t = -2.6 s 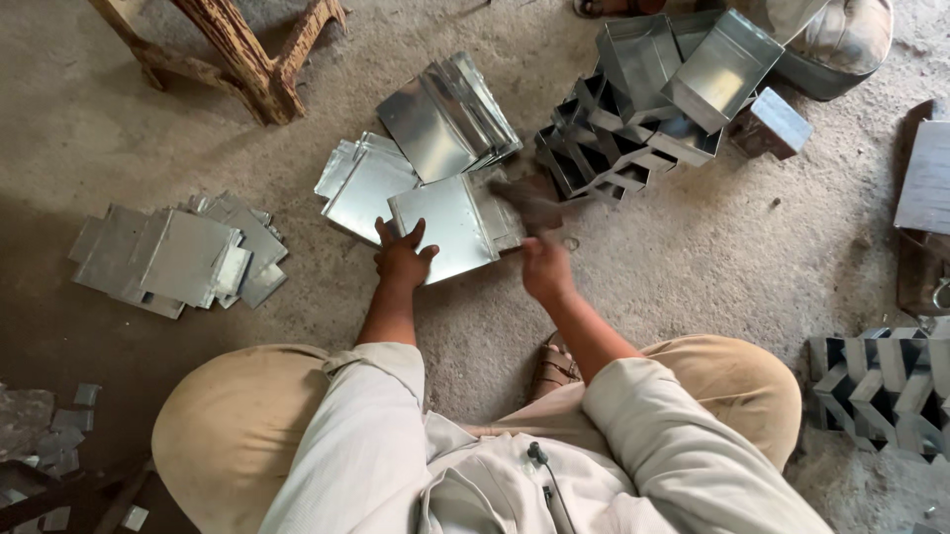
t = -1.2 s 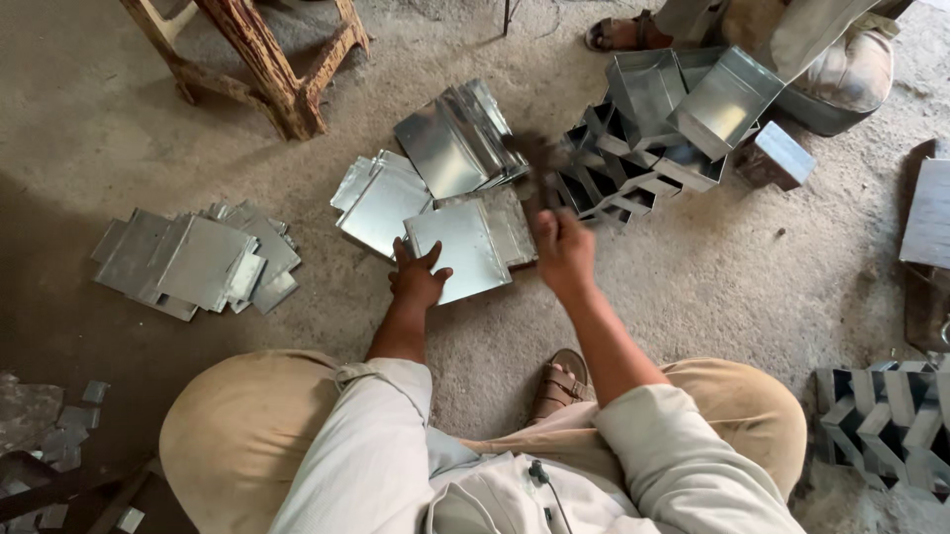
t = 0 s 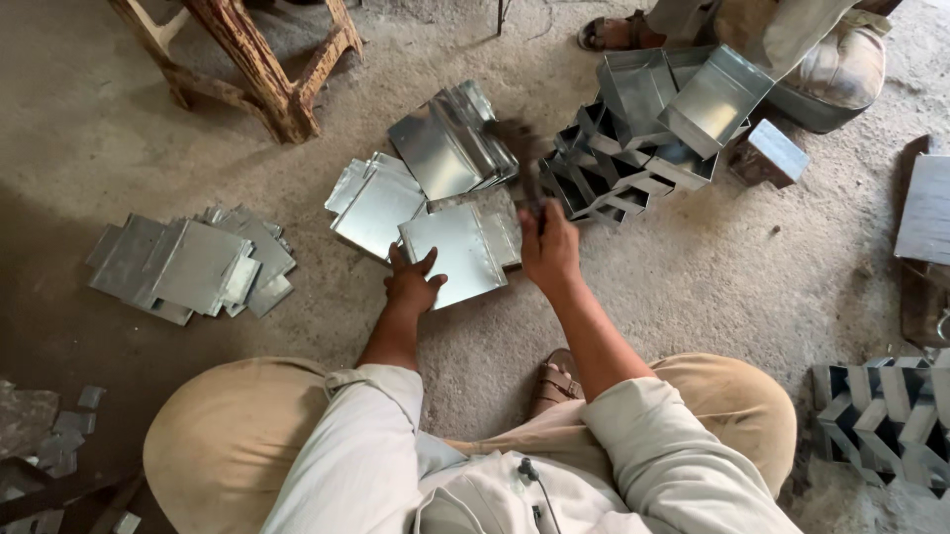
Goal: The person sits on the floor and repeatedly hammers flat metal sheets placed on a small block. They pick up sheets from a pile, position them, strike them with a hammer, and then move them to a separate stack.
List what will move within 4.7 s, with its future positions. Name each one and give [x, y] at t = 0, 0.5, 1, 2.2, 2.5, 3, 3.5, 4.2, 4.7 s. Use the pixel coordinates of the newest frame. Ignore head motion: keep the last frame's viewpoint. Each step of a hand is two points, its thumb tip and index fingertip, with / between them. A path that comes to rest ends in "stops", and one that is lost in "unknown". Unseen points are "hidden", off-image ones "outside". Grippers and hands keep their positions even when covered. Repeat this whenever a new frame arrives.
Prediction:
hammer: [527, 171] [512, 196] [509, 219] [512, 262] [545, 263] [548, 268] [549, 272] [545, 270] [548, 261]
flat notched metal sheet: [453, 254] [452, 254] [455, 257] [419, 284] [425, 229] [472, 253] [454, 265] [453, 260] [464, 232]
left hand: [443, 279]/[435, 252] [443, 280]/[435, 252] [447, 281]/[440, 251] [392, 286]/[348, 272] [386, 216]/[355, 187] [488, 202]/[485, 206] [496, 238]/[480, 201] [486, 315]/[512, 242] [488, 264]/[473, 211]
right hand: [528, 212]/[533, 210] [519, 238]/[525, 230] [515, 254]/[525, 248] [509, 281]/[522, 287] [537, 275]/[545, 283] [540, 288]/[551, 291] [538, 281]/[548, 286] [531, 277]/[539, 274] [540, 266]/[541, 264]

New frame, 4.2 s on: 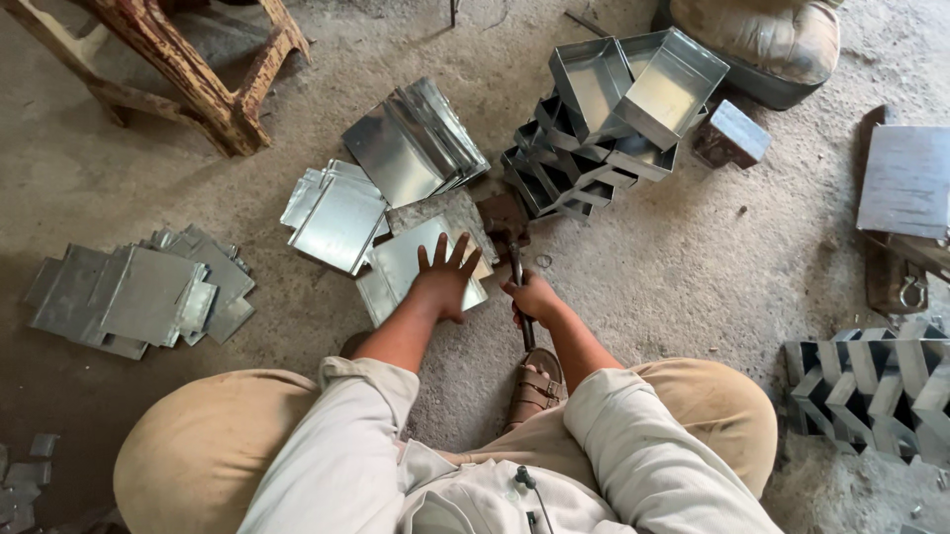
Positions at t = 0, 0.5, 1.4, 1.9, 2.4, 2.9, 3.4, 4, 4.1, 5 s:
hammer: [517, 274] [521, 264] [450, 270] [460, 258] [473, 264] [520, 251] [550, 251] [490, 244] [467, 253] [476, 230]
flat notched metal sheet: [420, 271] [431, 241] [397, 234] [401, 235] [417, 238] [420, 237] [419, 243] [418, 241] [422, 252] [428, 245]
left hand: [457, 325]/[480, 249] [457, 272]/[439, 218] [372, 253]/[339, 262] [373, 255]/[338, 262] [396, 253]/[350, 251] [395, 260]/[342, 224] [395, 260]/[352, 227] [397, 264]/[362, 231] stops
right hand: [503, 284]/[511, 278] [512, 270]/[514, 267] [500, 294]/[502, 275] [506, 287]/[509, 268] [519, 291]/[516, 274] [519, 266]/[525, 245] [535, 235]/[544, 243] [510, 262]/[512, 250] [504, 280]/[509, 253] [499, 257]/[505, 236]

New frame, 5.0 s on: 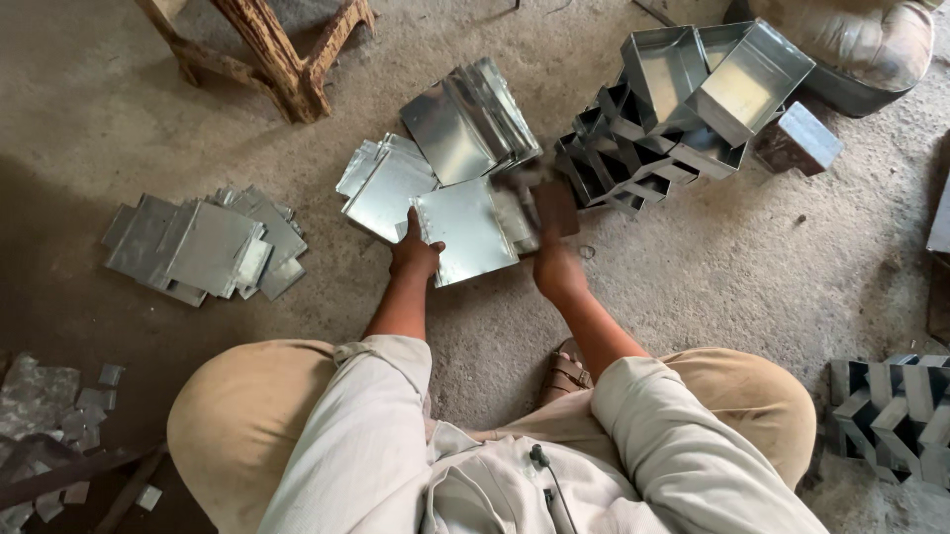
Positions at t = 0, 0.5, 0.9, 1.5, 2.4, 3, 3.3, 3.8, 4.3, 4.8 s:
hammer: [531, 211] [518, 212] [521, 190] [527, 217] [501, 247] [501, 247] [498, 228] [634, 297] [720, 408] [731, 390]
flat notched metal sheet: [466, 231] [469, 238] [469, 238] [440, 243] hidden hidden hidden hidden [645, 445] [645, 445]
square steel block: [512, 218] [512, 218] [512, 218] [512, 218] [512, 218] [465, 227] [466, 215] [605, 281] [654, 348] [661, 335]
reddish-brown brick: [522, 223] [522, 223] [522, 223] [522, 223] [522, 223] [474, 232] [476, 220] [605, 287] [652, 353] [665, 350]
left hand: [440, 250]/[409, 213] [444, 254]/[412, 215] [445, 256]/[413, 218] [398, 242]/[372, 240] [350, 244]/[342, 255] [415, 252]/[407, 249] [412, 244]/[401, 247] [556, 271]/[547, 267] [599, 323]/[569, 288] [563, 320]/[549, 285]
right hand: [538, 246]/[546, 226] [533, 258]/[533, 233] [529, 241]/[534, 224] [527, 247]/[536, 238] [532, 235]/[544, 237] [530, 211]/[529, 216] [504, 203]/[519, 215] [658, 297]/[640, 311] [726, 373]/[712, 383] [671, 382]/[697, 387]

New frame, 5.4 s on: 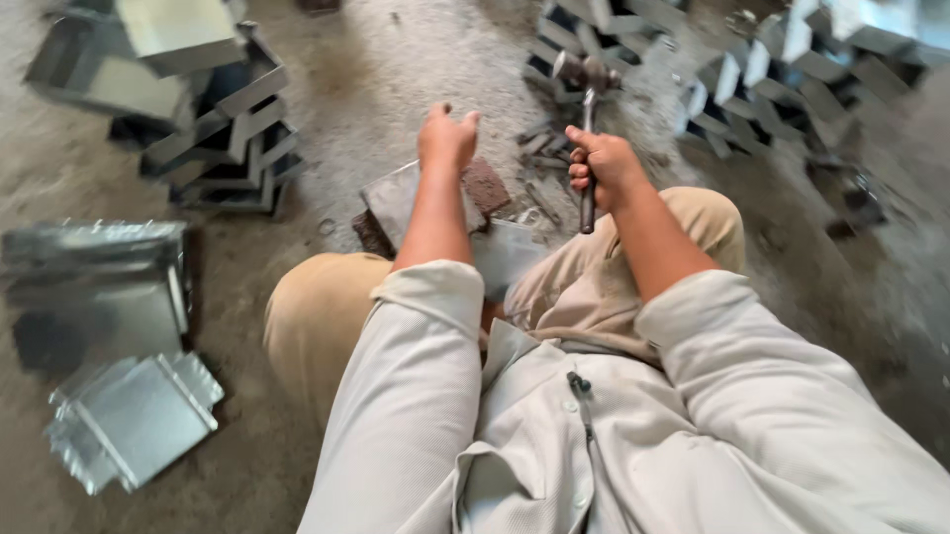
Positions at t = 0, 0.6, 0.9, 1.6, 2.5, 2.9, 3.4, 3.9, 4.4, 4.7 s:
hammer: [588, 126] [737, 199] [734, 178] [662, 169] [657, 166] [632, 135] [550, 121] [585, 111] [602, 130] [625, 103]
flat notched metal sheet: [509, 255] [509, 255] [509, 255] [513, 267] [575, 300] [596, 259] stops
square steel block: [408, 203] [408, 203] [408, 203] [408, 203] [408, 203] [408, 203] [423, 207] [467, 178] [505, 160] [500, 152]
reddish-brown brick: [432, 208] [432, 208] [432, 208] [432, 208] [432, 208] [432, 208] [439, 205] [482, 180] [514, 164] [507, 158]
left hand: [474, 114]/[444, 107] [582, 96]/[558, 83] [491, 103]/[470, 105] [494, 265]/[470, 261] [555, 288]/[556, 270] [423, 126]/[404, 121] [364, 194]/[351, 229] [410, 160]/[395, 191] [458, 137]/[437, 165] [452, 146]/[419, 157]
right hand: [572, 134]/[583, 153] [698, 192]/[706, 207] [683, 177]/[690, 192] [608, 211]/[615, 218] [610, 211]/[616, 217] [577, 184]/[584, 182] [496, 171]/[501, 172] [534, 167]/[541, 165] [569, 168]/[577, 166] [591, 156]/[595, 148]

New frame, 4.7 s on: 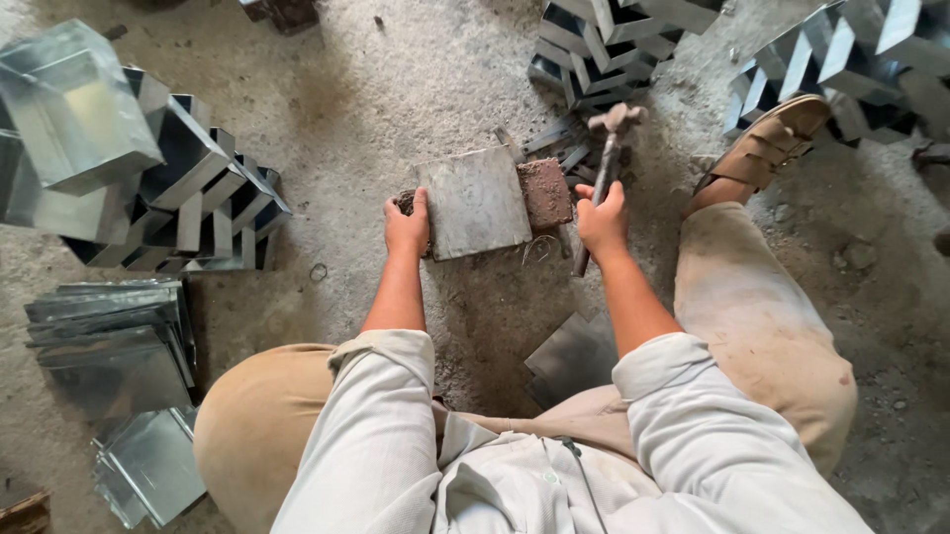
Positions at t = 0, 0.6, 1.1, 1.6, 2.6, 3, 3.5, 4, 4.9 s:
hammer: [604, 172] [611, 203] [563, 225] [579, 198] [551, 214] [577, 214] stops
square steel block: [473, 202] [478, 193] [482, 203] [478, 204] [504, 200] stops
reddish-brown brick: [484, 206] [490, 197] [495, 207] [493, 206] [522, 202] stops
bunch of shiny ridged metal sheets: [150, 466] [150, 466] [150, 466] [150, 466] [150, 466] [150, 466] [150, 466] [150, 466] [172, 471]
left hand: [422, 191]/[392, 199] [427, 199]/[403, 203] [422, 211]/[419, 211] [418, 220]/[404, 221] [357, 225]/[336, 227] [232, 354]/[248, 361] [291, 417]/[245, 440] [279, 409]/[243, 411] [236, 449]/[250, 455]
right hand: [586, 201]/[592, 190] [601, 235]/[603, 227] [561, 248]/[575, 239] [572, 232]/[582, 225] [557, 249]/[570, 230] [565, 241]/[583, 234] [569, 245]/[581, 241] stops

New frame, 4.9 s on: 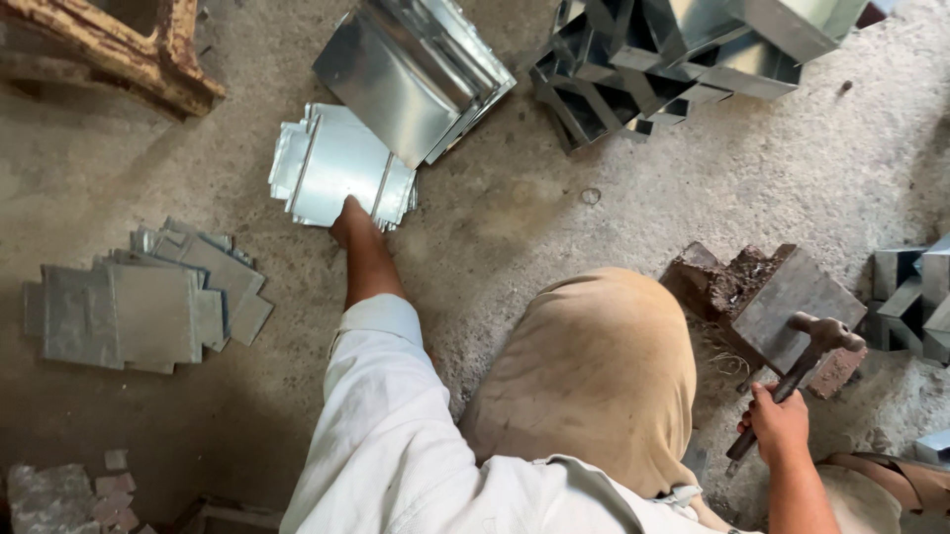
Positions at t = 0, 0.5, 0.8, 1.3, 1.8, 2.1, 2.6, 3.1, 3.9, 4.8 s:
hammer: [794, 377] [789, 377] [790, 378] [793, 375] [799, 373] [788, 371] [778, 363] [771, 356] [773, 370] [787, 368]
bunch of shiny ridged metal sheets: [343, 171] [343, 172] [344, 156] [337, 138] [344, 132] [352, 154] [430, 245] [609, 197] [633, 203] [633, 203]
bunch of shiny notched metal sheets: hidden hidden [344, 189] [338, 172] [343, 166] [347, 172] [393, 179] [442, 211] [442, 211] [463, 226]
left hand: [351, 196]/[346, 209] [331, 190]/[337, 194] [342, 184]/[342, 193] [339, 162]/[344, 174] [353, 158]/[344, 178] [346, 185]/[327, 183] [411, 270]/[416, 267] [579, 235]/[579, 213] [571, 180]/[570, 162] [438, 219]/[390, 208]
right hand: [753, 383]/[759, 389] [749, 385]/[757, 390] [749, 383]/[757, 390] [751, 387]/[757, 393] [754, 383]/[761, 390] [749, 382]/[756, 388] [739, 371]/[748, 377] [735, 374]/[744, 378] [739, 384]/[745, 384] [746, 382]/[753, 384]

